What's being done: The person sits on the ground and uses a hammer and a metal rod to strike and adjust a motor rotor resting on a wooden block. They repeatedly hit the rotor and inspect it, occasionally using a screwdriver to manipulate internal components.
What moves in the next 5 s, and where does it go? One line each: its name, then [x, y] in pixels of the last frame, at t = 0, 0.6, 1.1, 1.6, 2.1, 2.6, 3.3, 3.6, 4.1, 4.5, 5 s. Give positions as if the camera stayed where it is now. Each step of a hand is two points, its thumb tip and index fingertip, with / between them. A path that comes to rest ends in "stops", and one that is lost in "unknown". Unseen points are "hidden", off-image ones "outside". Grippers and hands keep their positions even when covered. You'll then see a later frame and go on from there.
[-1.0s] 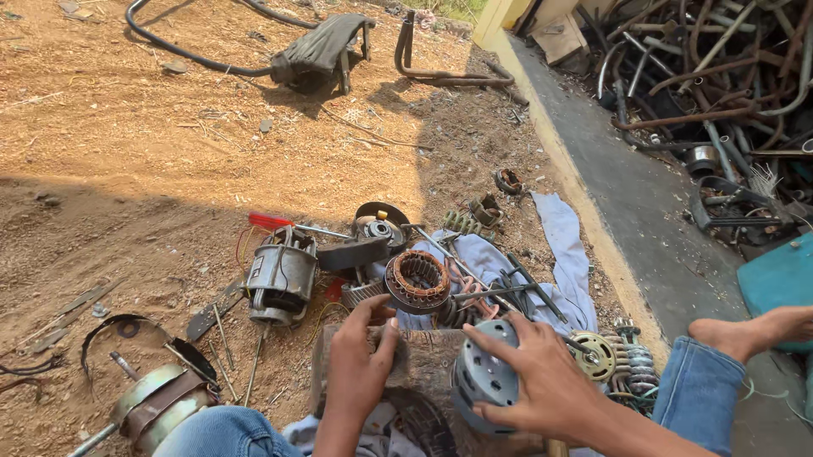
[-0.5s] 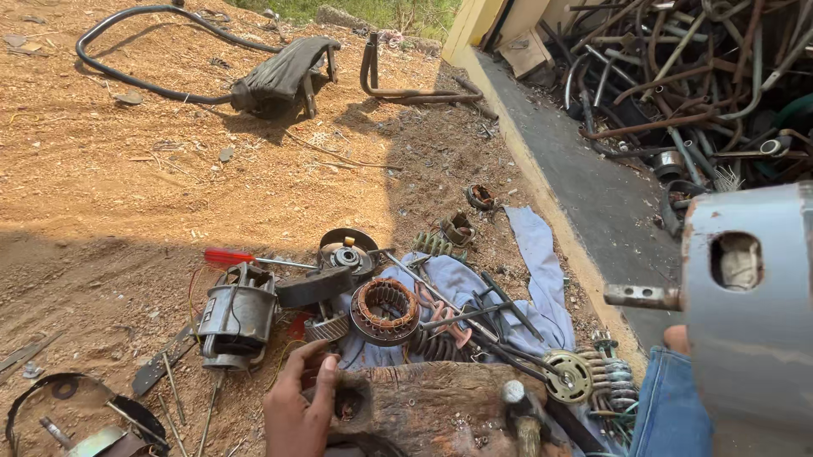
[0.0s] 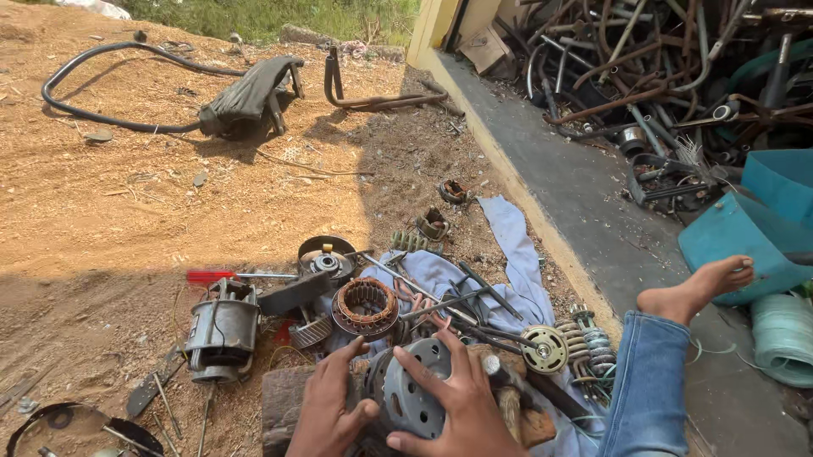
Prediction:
grey electric motor body with rotor and windings: [385, 387] [396, 350] [388, 375] [424, 326] [406, 381] [407, 383] [374, 389] [302, 366] [272, 375] [252, 380] [297, 379]
grey perforated motor end cap: [422, 386] [441, 331] [401, 353] [457, 302] [424, 348] [466, 369] [451, 405] [517, 420] [459, 396] [417, 353] [438, 251]
left hand: [388, 402]/[361, 337] [315, 396]/[350, 329] [405, 397]/[380, 313] [470, 381]/[401, 268] [457, 426]/[391, 326] [427, 448]/[365, 347] [379, 414]/[319, 339] [306, 394]/[255, 329] [234, 405]/[240, 355] [211, 410]/[231, 360] [262, 405]/[280, 355]
right hand: [407, 429]/[411, 355] [421, 390]/[432, 308] [387, 393]/[377, 336] [437, 368]/[438, 282] [385, 378]/[384, 305] [466, 389]/[467, 323] outside/[454, 360] [536, 375]/[485, 365] [505, 357]/[450, 356] [440, 322]/[426, 329] [362, 369]/[369, 347]

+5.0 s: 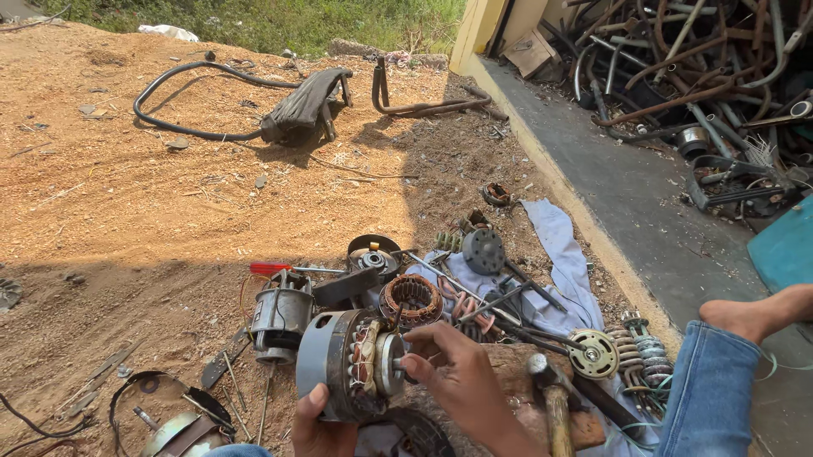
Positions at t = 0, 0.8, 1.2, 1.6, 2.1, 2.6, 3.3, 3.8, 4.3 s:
grey electric motor body with rotor and windings: [349, 366] [438, 381] [545, 362] [462, 377] [465, 368] [521, 338] [465, 364] [456, 360] [502, 299]
left hand: [318, 387]/[333, 344] [464, 413]/[385, 322] [435, 401]/[388, 321] [387, 359]/[364, 320] [395, 342]/[403, 331] [352, 338]/[376, 323] [488, 410]/[418, 308] [417, 375]/[437, 336] [456, 332]/[497, 313]
right hand: [411, 359]/[416, 339] [491, 402]/[444, 385] [574, 384]/[568, 339] [441, 415]/[506, 334] [444, 396]/[488, 341] [481, 380]/[559, 302] [453, 409]/[485, 342] [474, 429]/[497, 331] [511, 329]/[555, 259]

